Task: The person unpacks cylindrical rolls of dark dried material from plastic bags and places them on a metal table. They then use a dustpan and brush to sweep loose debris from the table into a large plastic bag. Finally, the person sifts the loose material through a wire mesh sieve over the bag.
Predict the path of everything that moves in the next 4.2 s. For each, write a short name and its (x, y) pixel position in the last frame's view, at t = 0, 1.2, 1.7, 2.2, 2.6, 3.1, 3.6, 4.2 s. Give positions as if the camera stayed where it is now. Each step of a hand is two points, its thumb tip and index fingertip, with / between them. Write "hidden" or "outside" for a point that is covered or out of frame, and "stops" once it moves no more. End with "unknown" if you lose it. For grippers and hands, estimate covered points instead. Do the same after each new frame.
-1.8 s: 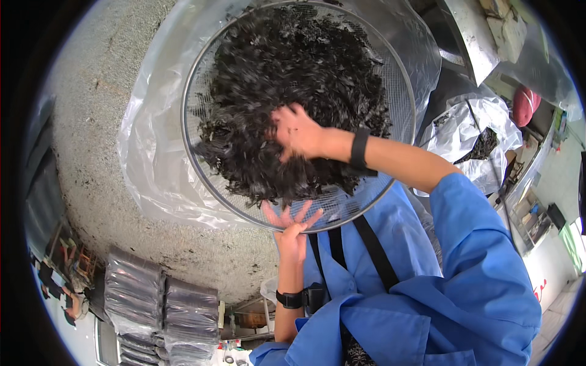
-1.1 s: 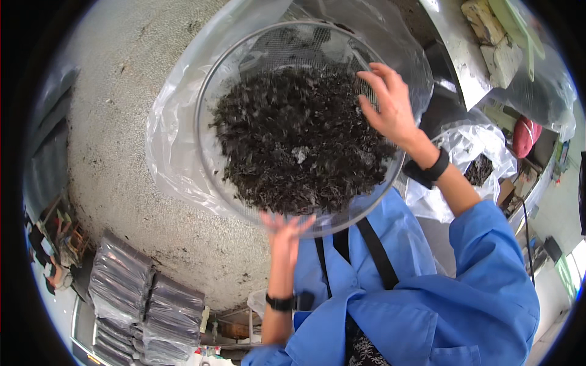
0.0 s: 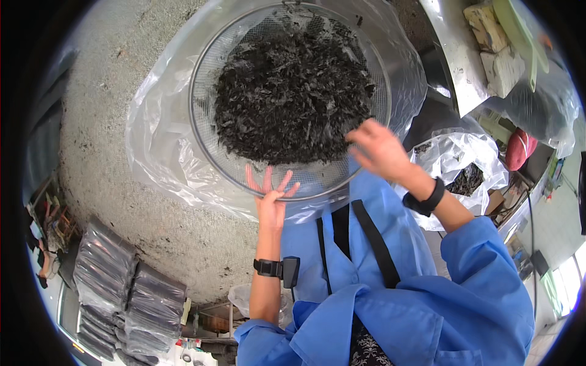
round wire mesh sieve: (290, 101) (287, 95) (275, 111) (256, 114) (265, 111) (260, 111) (263, 111) (266, 112)
pile of dark dried flakes: (293, 96) (292, 83) (276, 97) (262, 105) (264, 105) (259, 105) (266, 103) (267, 105)
left hand: (282, 196)/(249, 169) (274, 178)/(250, 149) (260, 195)/(236, 167) (260, 200)/(230, 174) (264, 200)/(236, 173) (266, 201)/(235, 175) (269, 201)/(239, 174) (271, 201)/(242, 173)
right hand: (357, 148)/(352, 135) (318, 114)/(322, 109) (355, 84)/(355, 84) (298, 126)/(315, 111) (272, 169)/(260, 153) (278, 158)/(258, 148) (305, 143)/(287, 126) (244, 134)/(246, 131)

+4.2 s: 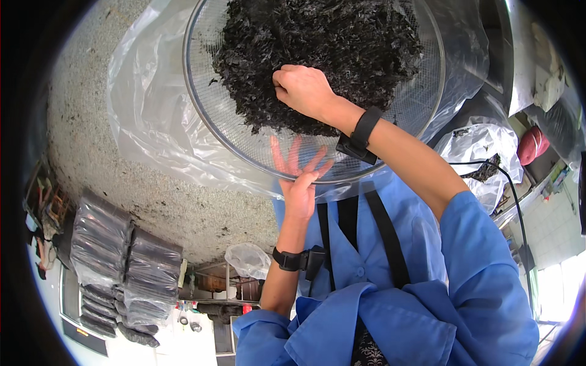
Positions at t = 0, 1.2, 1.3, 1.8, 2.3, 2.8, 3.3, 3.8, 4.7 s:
round wire mesh sieve: (314, 66) (320, 65) (317, 64) (316, 63) (309, 59) (320, 61) (321, 60) (324, 72) (314, 64)
pile of dark dried flakes: (313, 57) (320, 56) (316, 54) (319, 50) (309, 53) (318, 53) (323, 51) (318, 59) (299, 65)
left hand: (315, 174)/(275, 137) (323, 178)/(281, 142) (323, 178)/(280, 141) (320, 173)/(276, 138) (314, 170)/(269, 135) (312, 173)/(272, 138) (313, 174)/(272, 139) (304, 183)/(265, 142) (307, 178)/(267, 143)
right hand: (280, 89)/(281, 85) (344, 125)/(328, 102) (352, 97)/(347, 68) (323, 133)/(303, 108) (378, 89)/(394, 63) (299, 140)/(288, 120) (324, 162)/(313, 134) (377, 56)/(388, 25) (375, 85)/(358, 62)

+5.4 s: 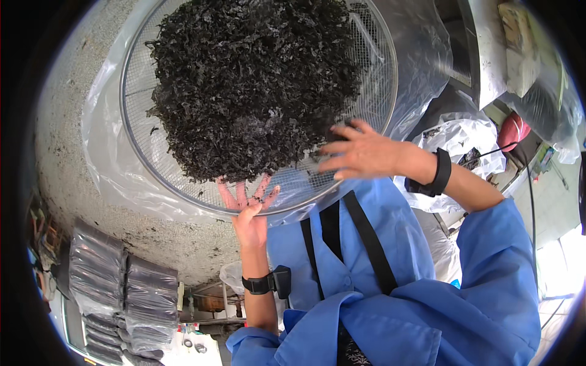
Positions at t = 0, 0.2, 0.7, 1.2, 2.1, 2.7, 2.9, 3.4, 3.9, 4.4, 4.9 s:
round wire mesh sieve: (259, 91) (257, 94) (259, 94) (258, 91) (257, 91) (269, 95) (277, 95) (276, 92) (277, 96) (276, 95) (279, 91)
pile of dark dried flakes: (253, 86) (250, 91) (252, 90) (251, 87) (247, 86) (261, 88) (265, 87) (267, 76) (268, 84) (266, 83) (270, 80)
left hand: (259, 206)/(221, 177) (258, 208)/(221, 179) (259, 204)/(220, 178) (255, 204)/(217, 176) (255, 205)/(215, 177) (252, 217)/(217, 178) (255, 218)/(222, 176) (264, 214)/(227, 175) (270, 216)/(231, 181) stops
right hand: (342, 171)/(325, 160) (333, 127)/(330, 120) (307, 115)/(305, 110) (331, 54)/(328, 32) (324, 91)/(313, 64) (268, 97)/(266, 55) (256, 150)/(253, 120) (267, 156)/(253, 137) (294, 174)/(273, 158) (305, 87)/(295, 61) (256, 129)/(256, 85)

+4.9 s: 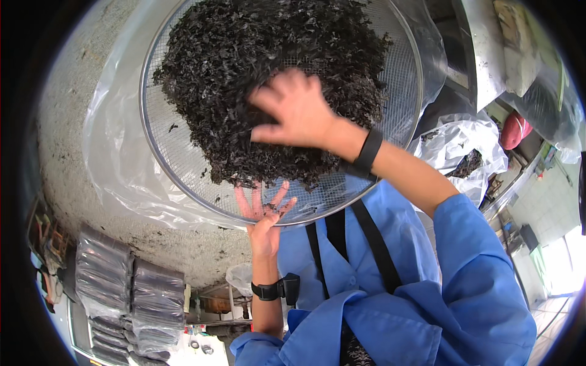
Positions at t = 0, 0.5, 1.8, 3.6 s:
round wire mesh sieve: (281, 99) (269, 93) (273, 98) (271, 101)
pile of dark dried flakes: (273, 89) (261, 85) (263, 91) (263, 95)
right hand: (260, 136)/(259, 94) (339, 211)/(316, 194) (310, 165)/(291, 144) (266, 80)/(262, 76)

